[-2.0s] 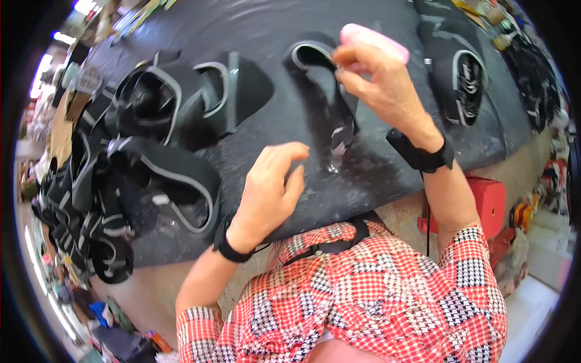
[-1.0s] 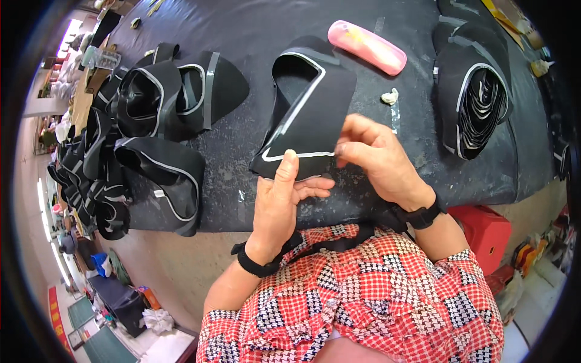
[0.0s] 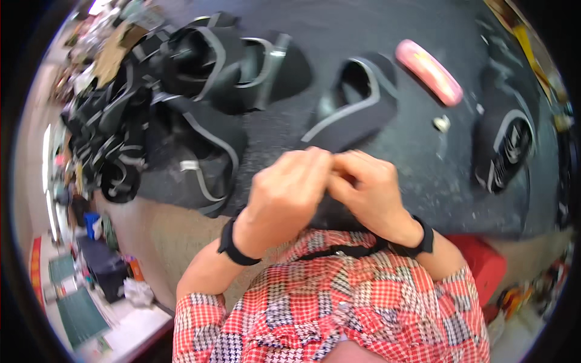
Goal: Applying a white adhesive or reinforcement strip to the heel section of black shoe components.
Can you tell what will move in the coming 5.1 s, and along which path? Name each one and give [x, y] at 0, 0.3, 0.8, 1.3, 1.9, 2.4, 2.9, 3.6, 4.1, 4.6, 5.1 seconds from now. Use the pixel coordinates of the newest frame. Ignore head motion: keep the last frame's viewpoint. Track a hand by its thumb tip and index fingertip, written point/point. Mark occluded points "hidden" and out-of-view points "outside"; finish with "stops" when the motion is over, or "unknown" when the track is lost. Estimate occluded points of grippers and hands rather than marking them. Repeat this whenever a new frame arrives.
black shoe upper with grey trim: [352, 111] [329, 120] [309, 107] [411, 137] [375, 139] [332, 151] [299, 168] [308, 178] [316, 182] [311, 182] [303, 190]
thin white adhesive strip: [313, 156] [293, 153] [260, 148] [401, 185] [388, 89] [358, 108] [340, 170] [356, 203] [349, 218] [345, 215] [321, 227]
left hand: [318, 183]/[325, 157] [326, 179]/[322, 158] [218, 144]/[227, 144] [379, 203]/[401, 136] [366, 114]/[371, 97] [345, 176]/[344, 129] [311, 203]/[332, 177] [322, 227]/[330, 212] [342, 229]/[349, 212] [333, 231]/[340, 209] [321, 241]/[322, 226]
right hand: [334, 174]/[333, 168] [335, 170]/[335, 164] [343, 152]/[359, 153] [427, 187]/[418, 170] [421, 167]/[437, 144] [371, 183]/[371, 164] [373, 156]/[365, 165] [390, 187]/[386, 190] [367, 222]/[373, 209] [359, 209]/[363, 207] [340, 218]/[338, 212]

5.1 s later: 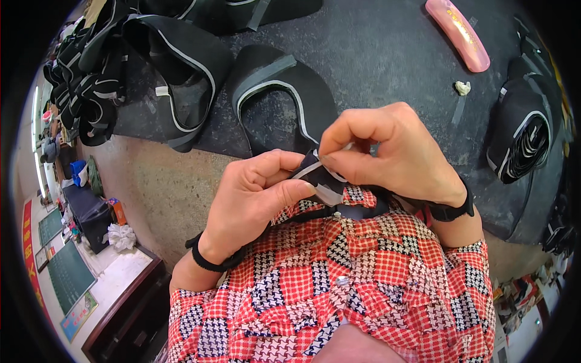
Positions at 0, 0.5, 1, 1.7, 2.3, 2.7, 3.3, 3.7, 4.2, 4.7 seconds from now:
black shoe upper with grey trim: [290, 118] [288, 118] [310, 102] [298, 91] [311, 71] [304, 73] [298, 86] [307, 88] [297, 68] [307, 100]
thin white adhesive strip: [309, 169] [302, 169] [291, 112] [317, 112] [323, 114] [319, 134] [323, 156] [329, 159] [285, 127] [319, 61]
left hand: [307, 187]/[309, 168] [299, 185]/[306, 174] [280, 147]/[288, 145] [309, 143]/[293, 115] [325, 118]/[328, 99] [324, 128]/[332, 116] [323, 145]/[330, 124] [332, 151]/[341, 128] [323, 117]/[319, 100] [336, 71]/[346, 79]
right hand: [335, 160]/[333, 152] [318, 155]/[319, 151] [353, 161]/[360, 127] [363, 123]/[362, 133] [338, 143]/[332, 138] [341, 76]/[331, 93] [352, 167]/[355, 131] [373, 88]/[363, 94] [352, 111]/[355, 102] [337, 150]/[341, 126]

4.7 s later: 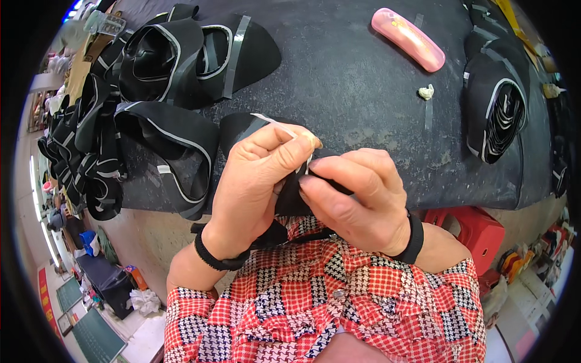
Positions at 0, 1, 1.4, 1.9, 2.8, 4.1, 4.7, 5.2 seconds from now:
black shoe upper with grey trim: [286, 168] [306, 140] [313, 141] [317, 146] [323, 160] [283, 176] [284, 209] [265, 212]
thin white adhesive strip: [286, 132] [282, 108] [281, 110] [285, 107] [289, 132] [330, 181] [322, 227] [298, 229]
left hand: [302, 137]/[312, 139] [295, 106]/[307, 106] [295, 108]/[305, 107] [298, 108]/[308, 107] [301, 125]/[307, 127] [337, 189]/[319, 158] [326, 240]/[290, 201] [302, 234]/[277, 193]
right hand: [321, 199]/[316, 182] [332, 148]/[323, 161] [325, 150]/[321, 168] [328, 155]/[329, 170] [341, 174]/[341, 177] [333, 194]/[328, 159] [325, 211]/[324, 199] [313, 240]/[309, 230]

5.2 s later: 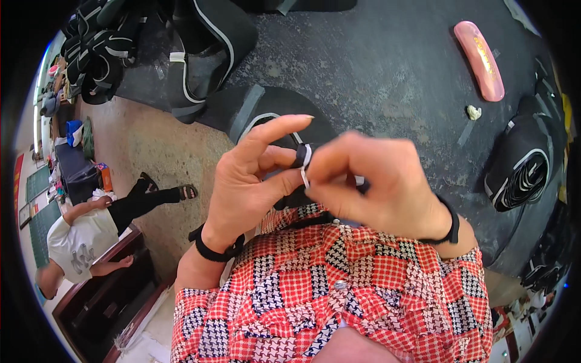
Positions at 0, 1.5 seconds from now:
black shoe upper with grey trim: [277, 132] [274, 157]
thin white adhesive strip: [306, 168] [285, 198]
left hand: [303, 178]/[299, 119] [267, 206]/[279, 191]
right hand: [320, 187]/[322, 173] [303, 196]/[282, 174]

